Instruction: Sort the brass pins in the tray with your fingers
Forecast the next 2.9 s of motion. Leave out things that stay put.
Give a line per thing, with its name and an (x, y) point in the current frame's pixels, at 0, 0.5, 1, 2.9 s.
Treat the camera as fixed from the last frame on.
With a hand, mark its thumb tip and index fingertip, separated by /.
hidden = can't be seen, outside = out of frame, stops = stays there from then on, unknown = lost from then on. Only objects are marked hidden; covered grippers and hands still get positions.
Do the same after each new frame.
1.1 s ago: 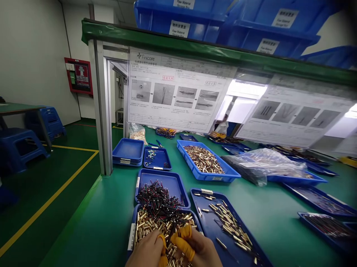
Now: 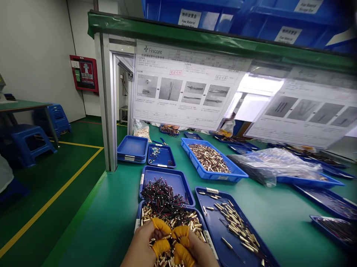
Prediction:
left hand: (166, 245)/(169, 238) (162, 243)/(170, 238) (164, 245)/(173, 249) (154, 254)/(164, 254)

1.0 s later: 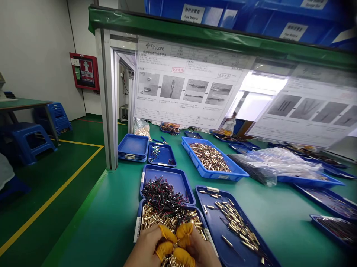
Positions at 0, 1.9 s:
left hand: (165, 243)/(174, 247) (155, 251)/(165, 251)
right hand: (172, 252)/(177, 241) (190, 238)/(182, 236)

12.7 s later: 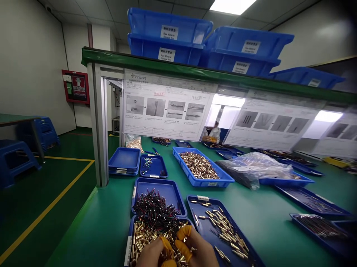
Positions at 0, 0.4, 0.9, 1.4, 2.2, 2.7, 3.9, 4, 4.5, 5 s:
small bunch of brass pins: hidden (158, 248) (153, 251) (151, 247) (152, 251) (154, 252) (155, 257) (155, 257) (154, 259) hidden
right hand: (177, 238)/(179, 243) (169, 249)/(172, 248) (166, 259)/(168, 257) unknown

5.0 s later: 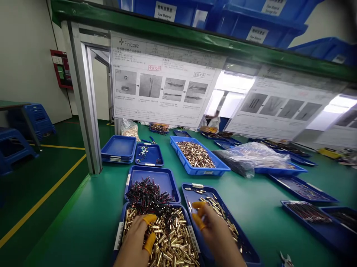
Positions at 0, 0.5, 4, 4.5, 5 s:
left hand: (146, 240)/(153, 221) (153, 265)/(163, 245) (153, 241)/(161, 239) (151, 244)/(158, 235) (166, 262)/(160, 250)
right hand: (196, 214)/(193, 213) (180, 223)/(173, 225) unknown

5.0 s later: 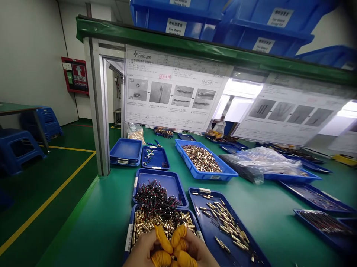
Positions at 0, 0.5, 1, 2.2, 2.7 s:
small bunch of brass pins: (156, 248) (154, 240) hidden (157, 243) (150, 243)
left hand: (178, 265)/(171, 253) (161, 246)/(164, 241) (157, 253)/(166, 249) (165, 243)/(171, 244) (162, 242)/(163, 243)
right hand: (173, 265)/(173, 246) (191, 225)/(195, 226) (193, 259)/(188, 258) (170, 251)/(169, 244) unknown

